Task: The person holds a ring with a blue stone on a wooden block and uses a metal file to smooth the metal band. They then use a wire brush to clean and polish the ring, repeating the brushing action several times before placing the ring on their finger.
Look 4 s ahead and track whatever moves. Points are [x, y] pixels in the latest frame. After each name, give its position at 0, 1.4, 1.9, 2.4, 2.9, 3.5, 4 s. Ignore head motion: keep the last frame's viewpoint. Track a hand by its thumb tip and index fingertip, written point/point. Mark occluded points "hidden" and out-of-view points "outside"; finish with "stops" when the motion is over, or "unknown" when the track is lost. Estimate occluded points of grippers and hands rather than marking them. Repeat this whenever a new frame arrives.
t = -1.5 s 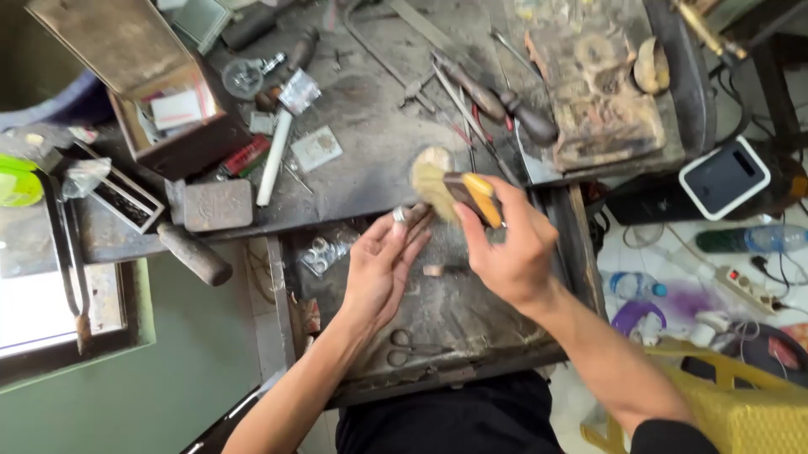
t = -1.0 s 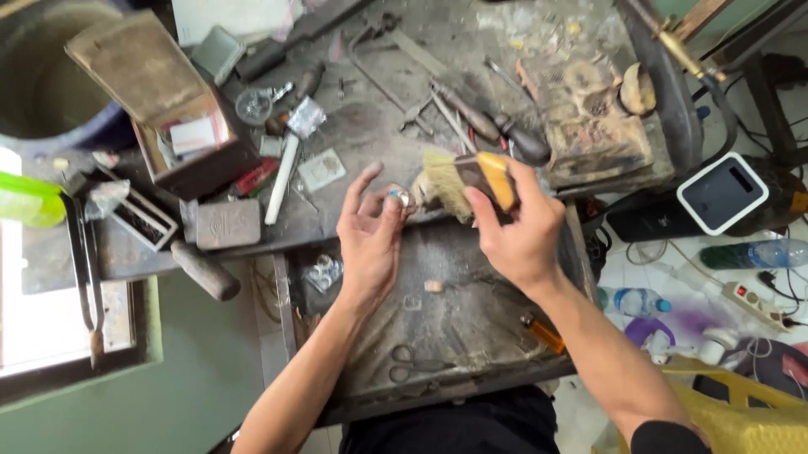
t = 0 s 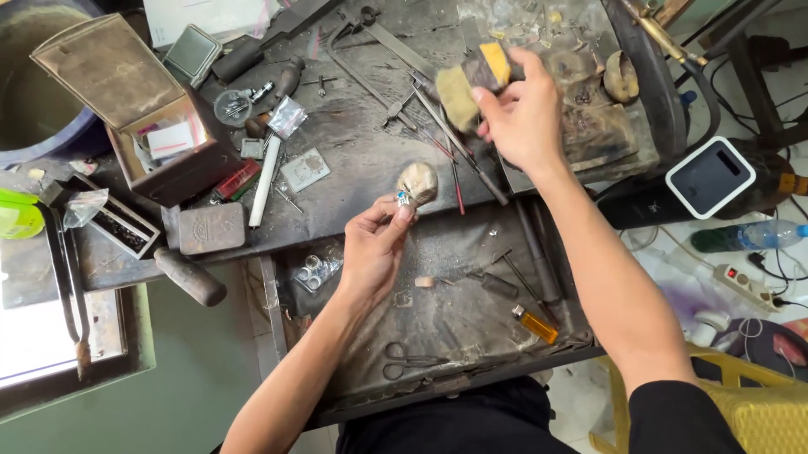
silver ring with blue stone: [404, 199] [428, 175] stops
brush with yellow handle: [475, 83] [460, 74] stops
metal file with dark handle: [460, 144] [430, 171] [422, 164] [420, 164] [420, 170] [420, 174] [409, 158]
left hand: [409, 212]/[409, 212] [437, 187]/[428, 164] [435, 189]/[426, 165] [436, 189]/[427, 165] stops
right hand: [477, 92]/[508, 50] [471, 208]/[458, 197] [466, 193]/[452, 184] [462, 188]/[445, 181] [463, 196]/[446, 188] [467, 197]/[450, 191] [455, 172]/[439, 170]

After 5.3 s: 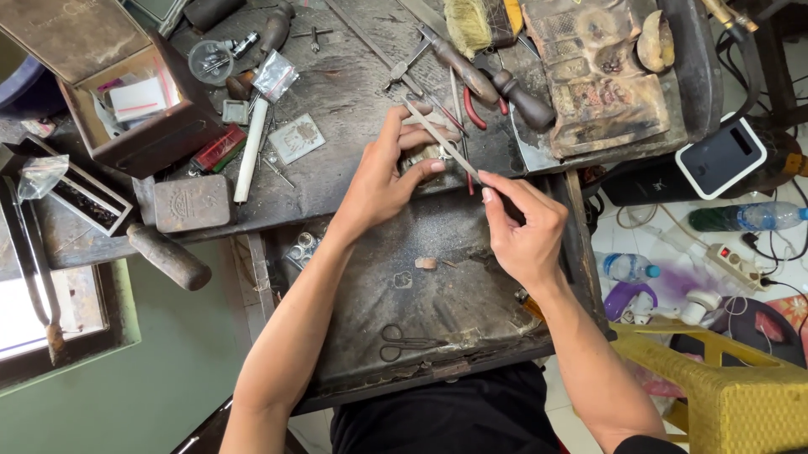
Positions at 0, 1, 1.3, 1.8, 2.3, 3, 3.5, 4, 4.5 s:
metal file with dark handle: [460, 159] [455, 161] [438, 143] [444, 150] [447, 159] [434, 134] [433, 131] [437, 138] [444, 152]
left hand: [447, 163]/[430, 113] [446, 161]/[433, 124] [447, 161]/[434, 127] [442, 156]/[434, 118] [442, 158]/[433, 127] [444, 157]/[418, 145] [448, 164]/[434, 134] [444, 156]/[423, 142] [443, 157]/[429, 134]
right hand: [488, 186]/[477, 175] [484, 188]/[473, 179] [470, 170]/[457, 161] [475, 178]/[470, 161] [480, 188]/[475, 171] [467, 164]/[460, 148] [466, 159]/[456, 149] [467, 168]/[461, 151] [474, 183]/[468, 167]

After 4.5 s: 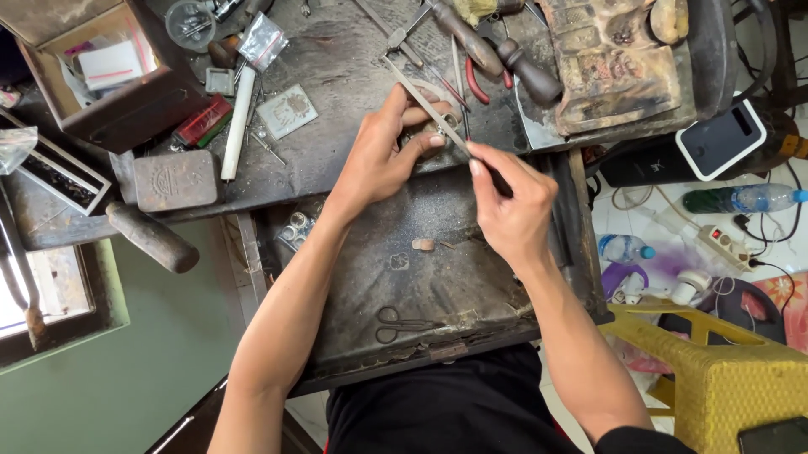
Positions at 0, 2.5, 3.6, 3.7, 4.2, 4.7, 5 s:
silver ring with blue stone: [444, 127] [422, 134] [383, 85] [392, 102] [424, 109] [444, 108] [451, 118]
brush with yellow handle: [490, 8] hidden [466, 23] [452, 56] [528, 10] [519, 14] [519, 14]
metal file with dark handle: [446, 127] [448, 103] [448, 103] [448, 103] [448, 103] [493, 76] [477, 142]
left hand: [445, 133]/[430, 107] [427, 141]/[421, 121] [377, 95]/[382, 91] [394, 109]/[388, 98] [429, 119]/[423, 99] [451, 120]/[448, 93] [454, 131]/[454, 110]

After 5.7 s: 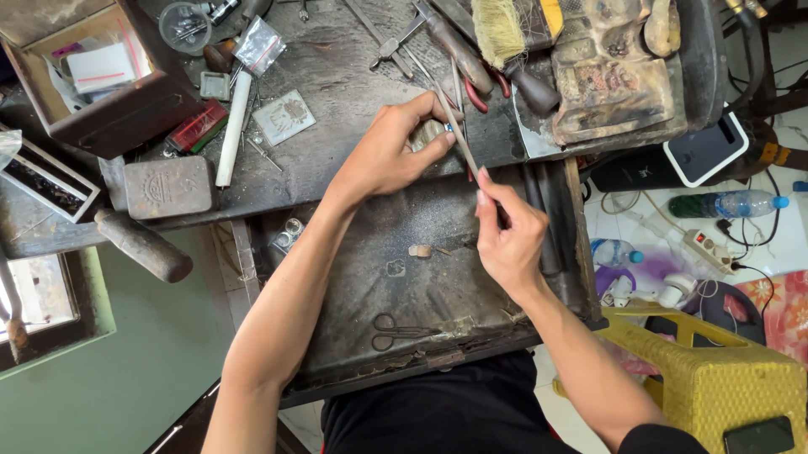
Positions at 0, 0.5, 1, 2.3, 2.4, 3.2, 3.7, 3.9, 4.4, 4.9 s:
silver ring with blue stone: [449, 127] [451, 132] [451, 130] [452, 129] [451, 129] [452, 128] [454, 128] [452, 128] [451, 128] [432, 111]
metal file with dark handle: [466, 154] [480, 138] [460, 135] [478, 141] [482, 176] [482, 171] [478, 143] [480, 167] [489, 117] [466, 159]
left hand: [450, 139]/[447, 129] [453, 142]/[451, 127] [451, 140]/[449, 131] [453, 138]/[451, 130] [453, 139]/[445, 133] [454, 137]/[444, 134] [453, 138]/[450, 131] [453, 137]/[446, 135] [459, 144]/[456, 121] [428, 117]/[438, 99]
right hand: [481, 193]/[472, 180] [489, 180]/[481, 162] [477, 176]/[467, 170] [491, 183]/[489, 165] [495, 211]/[493, 196] [498, 207]/[496, 193] [494, 185]/[493, 165] [494, 204]/[492, 188] [501, 169]/[502, 140] [484, 207]/[481, 180]

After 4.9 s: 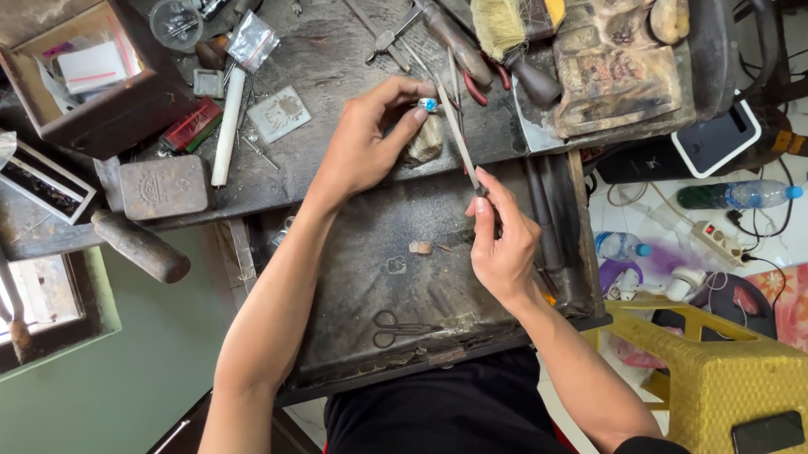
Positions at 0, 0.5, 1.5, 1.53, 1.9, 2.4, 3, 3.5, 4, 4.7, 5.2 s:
metal file with dark handle: [463, 154] [471, 157] [455, 104] [457, 109] [447, 119] [452, 129] [454, 117] [429, 90] [437, 102] [435, 98] [473, 144]
left hand: [424, 110]/[435, 92] [429, 113]/[439, 99] [430, 108]/[438, 106] [430, 108]/[439, 107] [430, 106]/[431, 111] [429, 106]/[431, 113] [433, 108]/[437, 112] [433, 107]/[445, 110] [433, 106]/[451, 105] [432, 105]/[448, 107] [441, 117]/[452, 108]
right hand: [483, 202]/[480, 175] [490, 204]/[487, 178] [475, 160]/[473, 133] [480, 168]/[477, 142] [476, 177]/[472, 151] [484, 188]/[480, 163] [476, 167]/[474, 141] [462, 142]/[452, 110] [467, 155]/[459, 127] [467, 149]/[457, 118] [492, 195]/[489, 169]

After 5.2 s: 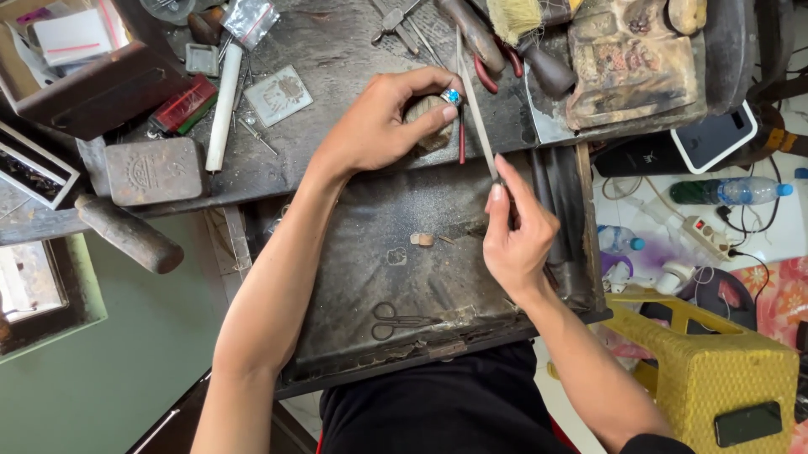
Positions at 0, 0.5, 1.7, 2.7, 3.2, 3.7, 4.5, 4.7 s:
metal file with dark handle: [482, 134] [459, 104] [474, 148] [447, 70] [462, 99] [477, 145] [486, 128] [479, 143]
left hand: [452, 105]/[463, 96] [455, 103]/[464, 103] [456, 104]/[457, 111] [457, 106]/[463, 106] [458, 104]/[464, 106] [455, 105]/[465, 101] [438, 86]/[457, 67] [442, 101]/[454, 87]
right hand: [500, 188]/[498, 160] [479, 156]/[477, 126] [489, 189]/[488, 164] [475, 128]/[471, 93] [481, 158]/[480, 126] [492, 193]/[492, 166] [505, 178]/[503, 152] [495, 188]/[493, 163]

